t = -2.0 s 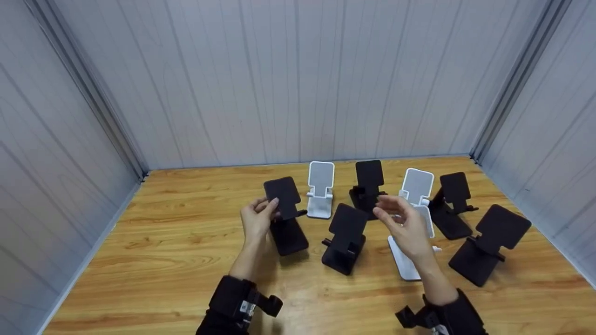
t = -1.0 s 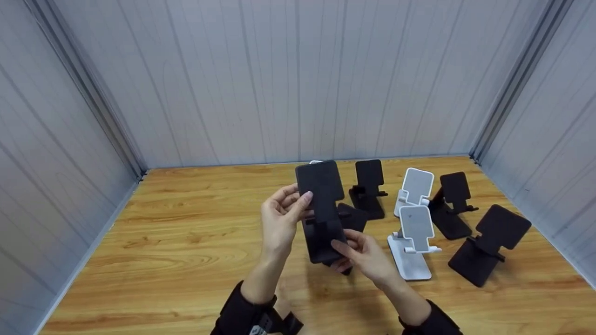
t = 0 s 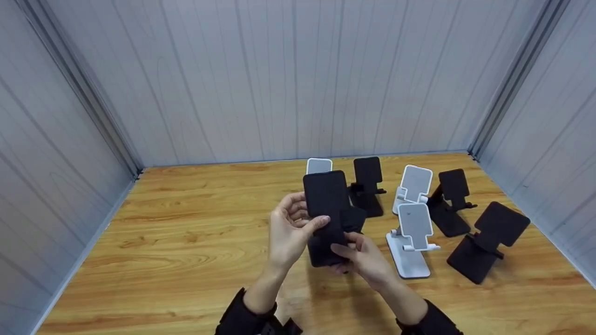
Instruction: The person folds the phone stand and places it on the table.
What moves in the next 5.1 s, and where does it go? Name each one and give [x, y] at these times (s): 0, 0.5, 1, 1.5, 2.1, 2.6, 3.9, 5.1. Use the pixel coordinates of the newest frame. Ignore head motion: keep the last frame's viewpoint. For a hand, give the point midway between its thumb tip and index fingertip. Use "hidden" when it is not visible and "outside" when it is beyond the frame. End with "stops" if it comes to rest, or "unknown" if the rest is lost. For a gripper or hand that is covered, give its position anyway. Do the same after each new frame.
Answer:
black folding phone stand: [327, 218] [324, 220] [322, 224] [323, 223] [323, 225] [329, 228] [333, 229] [339, 225]
left hand: [317, 205] [313, 204] [306, 200] [310, 196] [304, 186] [314, 198] [321, 244] [330, 240]
right hand: [325, 242] [326, 242] [325, 246] [327, 244] [326, 247] [328, 242] [331, 237] [349, 227]

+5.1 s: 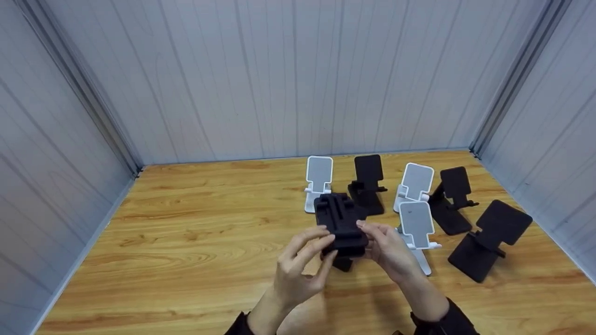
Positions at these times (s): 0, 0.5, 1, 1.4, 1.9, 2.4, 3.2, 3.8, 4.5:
black folding phone stand: [340, 224] [345, 219] [342, 219] [331, 224] [297, 211] [284, 195] [279, 201] stops
black folding phone stand: [343, 263] [343, 263] [343, 263] [343, 263] [343, 263] [343, 263] [343, 235] [343, 235] [347, 230]
left hand: [330, 239] [326, 227] [324, 231] [314, 234] [278, 223] [266, 205] [262, 208] [266, 212] [277, 202]
right hand: [350, 226] [358, 221] [348, 221] [337, 226] [357, 213] [362, 213] [348, 222] [348, 222] [353, 212]

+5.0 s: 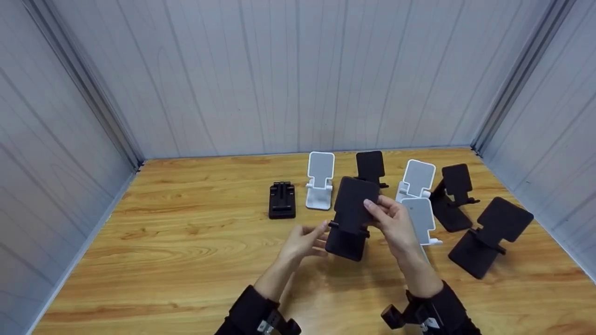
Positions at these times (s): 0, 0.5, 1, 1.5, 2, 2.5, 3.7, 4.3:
left hand: [325, 226] [339, 238] [338, 238] [337, 236] [337, 237] [340, 240] stops
right hand: [359, 200] [359, 202] [363, 210] [365, 210] [360, 207] [360, 202] [372, 191] [375, 195]

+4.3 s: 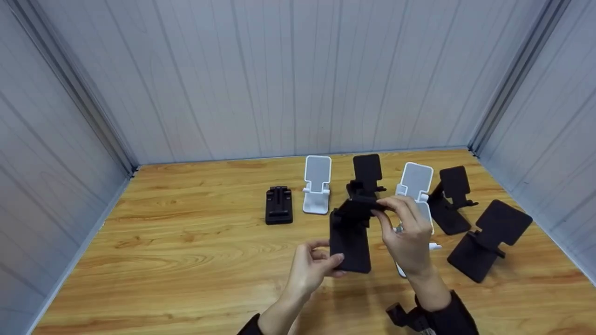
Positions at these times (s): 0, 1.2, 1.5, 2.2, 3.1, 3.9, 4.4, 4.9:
black folding phone stand: [352, 233] [331, 225] [331, 224] [337, 223] [342, 223] [342, 222] [336, 224] [300, 217]
left hand: [338, 249] [318, 233] [317, 232] [323, 232] [326, 230] [322, 229] [316, 234] [279, 225]
right hand: [372, 201] [351, 225] [348, 228] [355, 210] [346, 214] [350, 213] [342, 218] [335, 202]

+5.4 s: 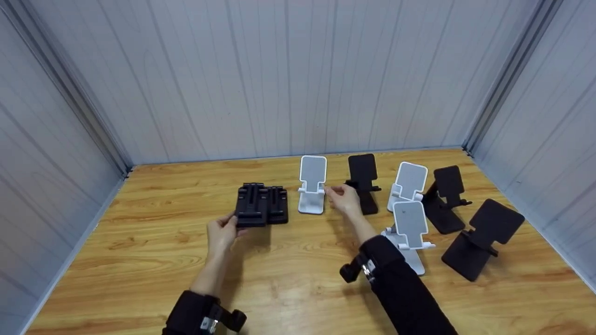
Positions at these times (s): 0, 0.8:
black folding phone stand: [251, 206] [235, 207]
left hand: [232, 213] [214, 216]
right hand: [326, 187] [314, 188]

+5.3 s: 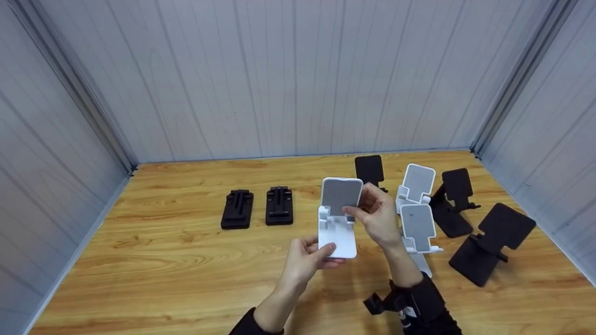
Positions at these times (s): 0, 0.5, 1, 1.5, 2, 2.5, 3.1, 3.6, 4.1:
white folding phone stand: [339, 218] [340, 220] [340, 222] [339, 225] [335, 227] [328, 226] [322, 222] [323, 217] [326, 218]
left hand: [332, 240] [332, 242] [332, 244] [332, 246] [327, 243] [322, 235] [316, 231] stops
right hand: [343, 201] [346, 200] [354, 190] [355, 193] [348, 202] [337, 216] [333, 227] [346, 196] [338, 205]

